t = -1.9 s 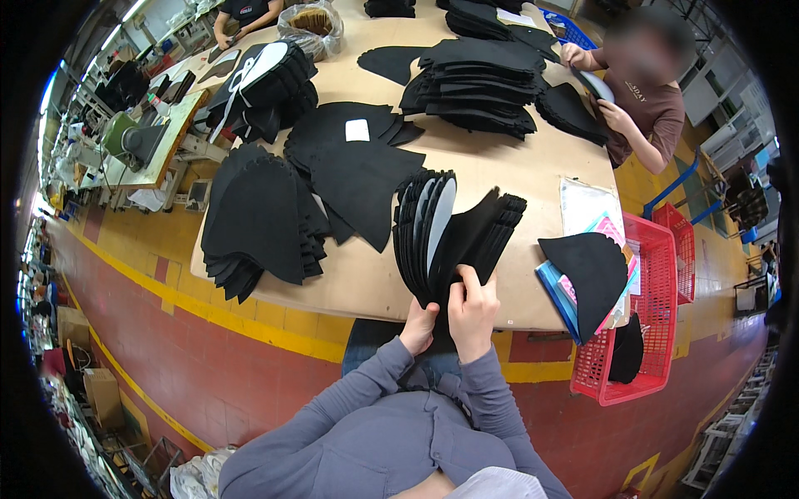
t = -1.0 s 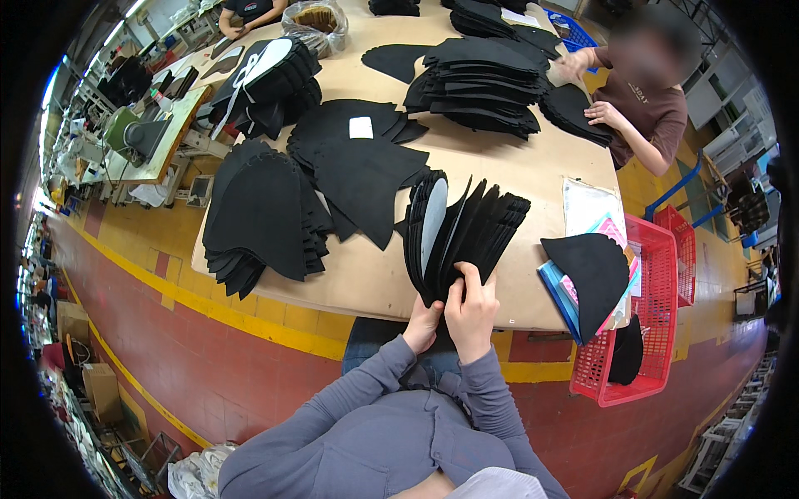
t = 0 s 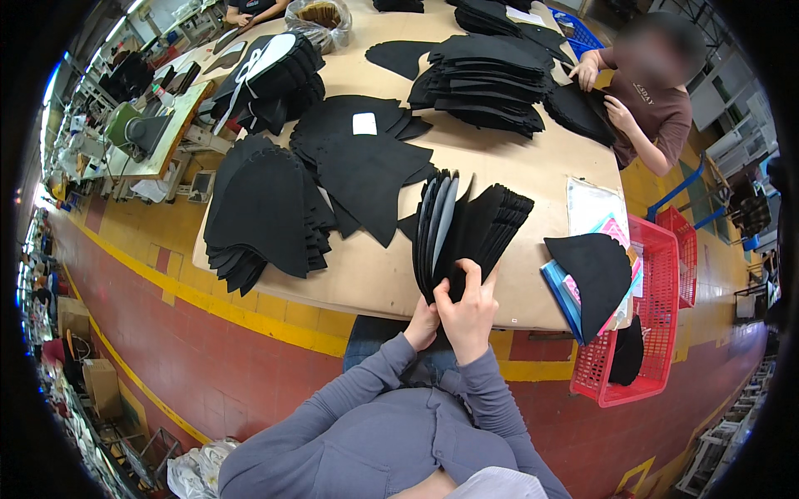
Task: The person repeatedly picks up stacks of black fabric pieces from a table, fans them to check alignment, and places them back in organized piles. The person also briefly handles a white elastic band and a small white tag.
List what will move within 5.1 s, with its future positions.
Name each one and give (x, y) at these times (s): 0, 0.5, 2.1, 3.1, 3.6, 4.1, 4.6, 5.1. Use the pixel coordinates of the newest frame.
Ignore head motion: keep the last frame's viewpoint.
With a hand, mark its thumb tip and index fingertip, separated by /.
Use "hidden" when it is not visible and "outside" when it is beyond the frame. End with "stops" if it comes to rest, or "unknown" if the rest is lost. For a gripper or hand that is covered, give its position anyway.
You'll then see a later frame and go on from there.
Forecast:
thick stack of black fabric pieces: (466, 235) (470, 231) (463, 275) (470, 273) (471, 266) (492, 262) (472, 301) (501, 265)
left hand: (447, 291)/(450, 277) (456, 299)/(455, 282) (381, 204)/(375, 196) (436, 253)/(427, 226) (412, 281)/(403, 234) (453, 273)/(453, 234) (435, 276)/(443, 258) (452, 271)/(458, 251)
right hand: (447, 280)/(462, 263) (429, 285)/(465, 263) (496, 305)/(499, 282) (486, 284)/(507, 268) (475, 292)/(529, 242) (498, 287)/(528, 264) (508, 294)/(516, 277) (530, 286)/(539, 273)

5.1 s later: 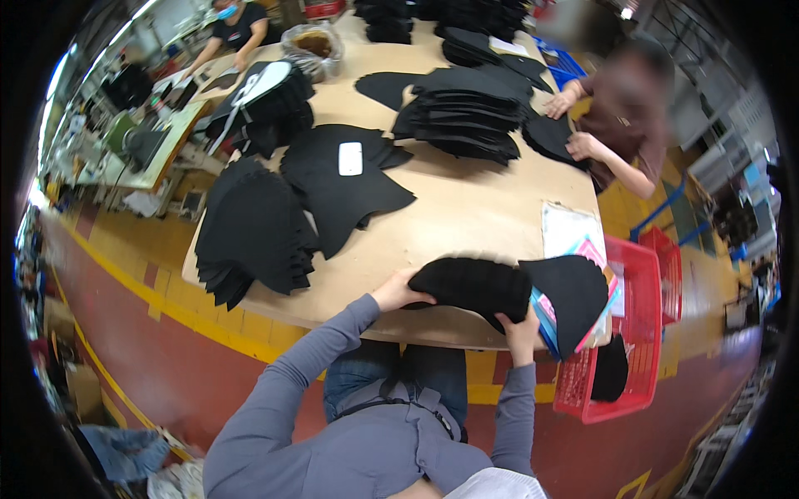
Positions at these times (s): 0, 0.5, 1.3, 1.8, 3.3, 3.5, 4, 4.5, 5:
thick stack of black fabric pieces: (474, 286) (478, 262) stops
stack of black scalloped fabric pieces: (572, 291) (575, 290) (264, 239) (326, 267) (349, 294) (347, 302) (362, 304) (345, 292) (334, 289)
left hand: (429, 293)/(435, 274) (452, 271)/(431, 260) (228, 219)/(244, 224) (307, 292)/(298, 274) (314, 300)/(308, 277) (320, 311)/(307, 289) (333, 315)/(327, 301) (322, 307)/(316, 271) (315, 301)/(311, 264)
right hand: (505, 307)/(514, 294) (579, 317)/(608, 304) (320, 244)/(332, 216) (372, 263)/(392, 228) (394, 317)/(400, 306) (393, 329)/(402, 316) (400, 317)/(408, 296) (382, 310)/(398, 273) (369, 301)/(372, 270)

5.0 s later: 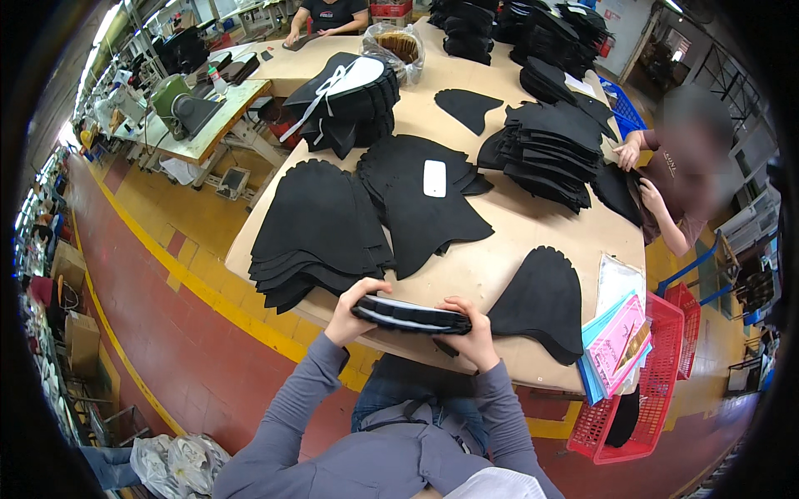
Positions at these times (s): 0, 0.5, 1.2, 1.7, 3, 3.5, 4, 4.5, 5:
stack of black scalloped fabric pieces: (412, 316) (429, 321) (417, 306) (400, 308) (425, 327) (428, 326) (426, 328) (406, 303) (406, 303)
small bunch of black fabric pieces: hidden hidden hidden hidden (321, 213) (337, 242) (354, 247) (443, 341) (463, 298)
left hand: (381, 320)/(386, 285) (418, 344)/(389, 293) (405, 340)/(384, 289) (394, 325)/(376, 299) (343, 258)/(355, 228) (366, 326)/(385, 285) (323, 262)/(302, 246) (373, 328)/(378, 299) (391, 323)/(424, 300)
right hand: (438, 329)/(448, 300) (554, 328)/(522, 284) (503, 302)/(481, 281) (431, 310)/(449, 268) (489, 313)/(482, 298) (469, 322)/(474, 303) (464, 325)/(480, 300) (484, 322)/(495, 288) (493, 300)/(500, 289)

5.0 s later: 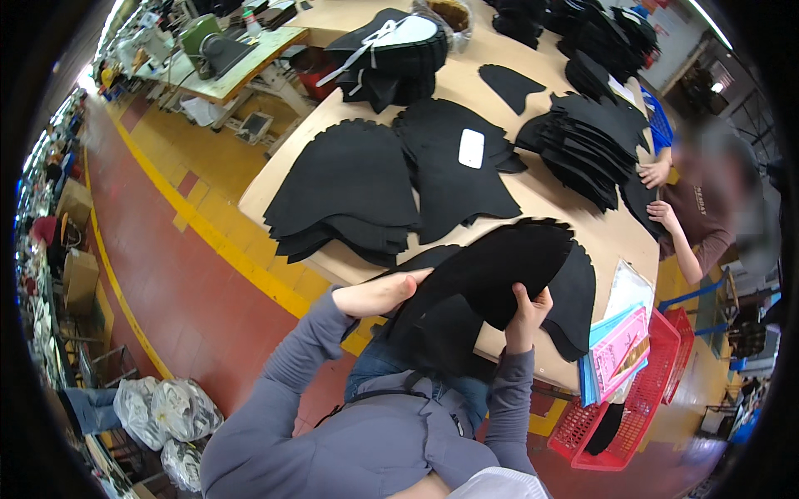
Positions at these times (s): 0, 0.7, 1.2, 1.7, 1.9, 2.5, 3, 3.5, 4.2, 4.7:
stack of black scalloped fabric pieces: (437, 339) (437, 339) (437, 339) (437, 339) (437, 339) (437, 339) (444, 296) (442, 297) hidden hidden
small bunch of black fabric pieces: (487, 274) (510, 296) (508, 303) (501, 286) (511, 279) (483, 163) (466, 171) stops
small bunch of black fabric pieces: hidden hidden hidden hidden hidden hidden hidden (342, 179) (411, 276) (434, 283)
left hand: (417, 287)/(449, 269) (463, 344)/(480, 283) (460, 341)/(480, 288) (447, 295)/(455, 306) (434, 283)/(445, 301) (327, 300)/(331, 295) (391, 290)/(386, 262) (411, 237)/(413, 211) (429, 355)/(453, 328) (392, 288)/(379, 233)
right hand: (514, 282)/(523, 273) (521, 295)/(525, 284) (524, 290)/(520, 274) (521, 299)/(546, 280) (528, 308)/(543, 295) (538, 179)/(563, 164) (468, 344)/(474, 320) (473, 351)/(480, 336) (485, 331)/(469, 319) (445, 330)/(462, 304)

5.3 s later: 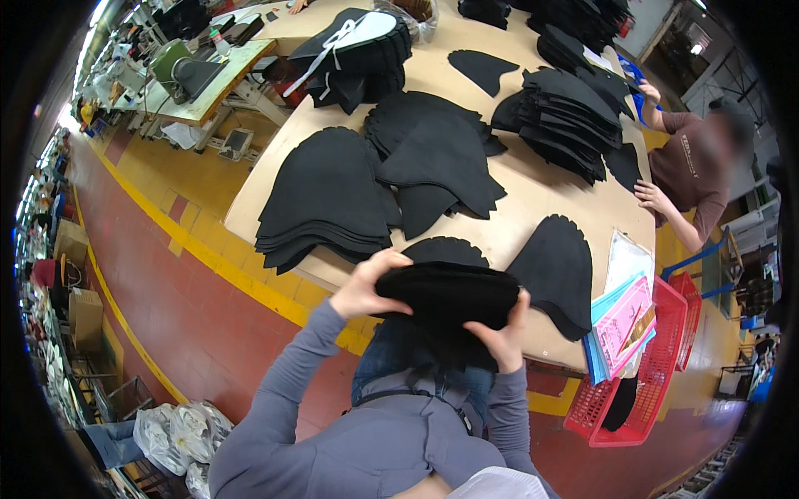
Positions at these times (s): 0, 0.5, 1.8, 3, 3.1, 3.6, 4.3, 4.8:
stack of black scalloped fabric pieces: (443, 252) (443, 252) (443, 252) (426, 317) (426, 314) (412, 298) (422, 263) (422, 294)
small bunch of black fabric pieces: (447, 293) (463, 249) (403, 270) (426, 314) (426, 311) hidden hidden hidden
left hand: (407, 306)/(411, 266) (397, 283)/(376, 246) (394, 285)/(379, 250) (388, 314)/(384, 301) (385, 314)/(383, 298) (382, 288)/(370, 236) (391, 258)/(386, 234) (362, 242)/(378, 215)
right hand: (466, 319)/(506, 285) (492, 290)/(512, 269) (483, 276)/(499, 245) (450, 346)/(459, 329) (449, 345)/(460, 327) (439, 310)/(475, 257) (444, 283)/(463, 256) (457, 294)/(460, 286)

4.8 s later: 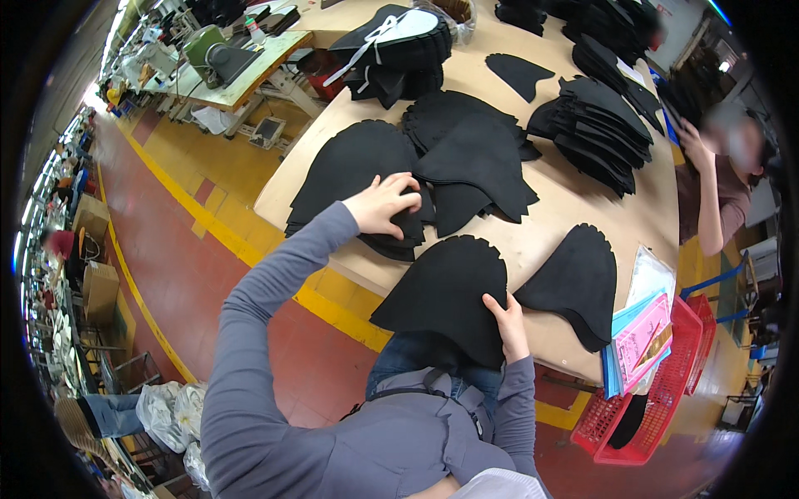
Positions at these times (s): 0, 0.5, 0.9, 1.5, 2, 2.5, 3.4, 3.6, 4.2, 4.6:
stack of black scalloped fabric pieces: (449, 293) (449, 294) (456, 280) (468, 255) (468, 255) (468, 255) (459, 282) (448, 309) (455, 289) (465, 280)
small bunch of black fabric pieces: (360, 175) (365, 176) (451, 283) (468, 292) (461, 269) (458, 301) hidden hidden hidden hidden
left hand: (395, 236)/(414, 210) (393, 214)/(410, 195) (456, 354)/(477, 327) (420, 283)/(431, 238) (426, 249)/(427, 230) (408, 285)/(406, 261) (417, 293)/(411, 252) (420, 285)/(429, 265) (390, 336)/(418, 293) (426, 371)/(454, 321)
right hand: (485, 296)/(487, 288) (484, 299)/(488, 288) (497, 303)/(484, 290) (498, 308)/(547, 263) (508, 274)/(521, 251) (501, 328)/(517, 310) (489, 313)/(519, 286) (487, 297)/(496, 283) (488, 292)/(495, 267) (483, 258)/(477, 232)

